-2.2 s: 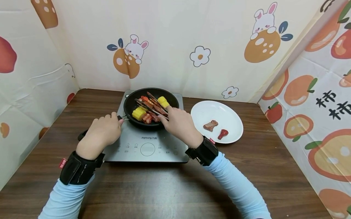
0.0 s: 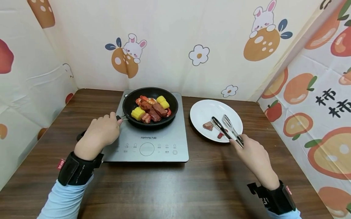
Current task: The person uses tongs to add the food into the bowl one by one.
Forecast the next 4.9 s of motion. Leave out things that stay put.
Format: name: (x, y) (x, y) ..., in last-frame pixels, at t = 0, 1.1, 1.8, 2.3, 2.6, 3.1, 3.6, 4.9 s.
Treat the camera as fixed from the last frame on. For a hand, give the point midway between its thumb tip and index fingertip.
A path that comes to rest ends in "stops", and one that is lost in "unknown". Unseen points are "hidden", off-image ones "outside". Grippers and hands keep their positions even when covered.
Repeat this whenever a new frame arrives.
metal tongs: (228, 130) (231, 132) (230, 132) (226, 128) (218, 120) (192, 102) (167, 97) (164, 100)
small red meat piece: (222, 134) (220, 133) (221, 132) (219, 126) (211, 118) (184, 101) (157, 95) (154, 97)
right hand: (235, 140) (238, 146) (237, 143) (234, 138) (226, 130) (198, 111) (174, 105) (171, 108)

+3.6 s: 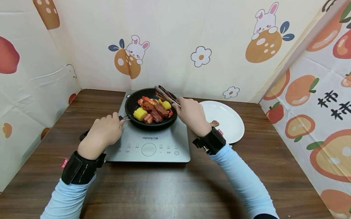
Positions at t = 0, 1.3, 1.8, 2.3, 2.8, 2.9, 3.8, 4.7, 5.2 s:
metal tongs: (169, 97) (167, 100) (169, 101) (190, 111) (221, 128) (223, 131) (215, 127) (218, 125) (215, 118)
brown meat slice: (213, 124) (213, 124) (213, 124) (213, 124) (213, 124) (213, 124) (209, 118) (207, 115) (203, 107)
right hand: (176, 106) (173, 109) (177, 110) (199, 120) (229, 141) (231, 145) (224, 140) (228, 138) (225, 131)

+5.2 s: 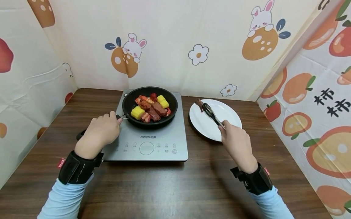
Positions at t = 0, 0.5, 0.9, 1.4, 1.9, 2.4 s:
metal tongs: (213, 116) (181, 101) (160, 99) (157, 101) (164, 102) (206, 106)
brown meat slice: (200, 105) (167, 89) (147, 92) (147, 96) stops
right hand: (222, 130) (191, 113) (170, 110) (167, 111) (171, 110) (211, 118)

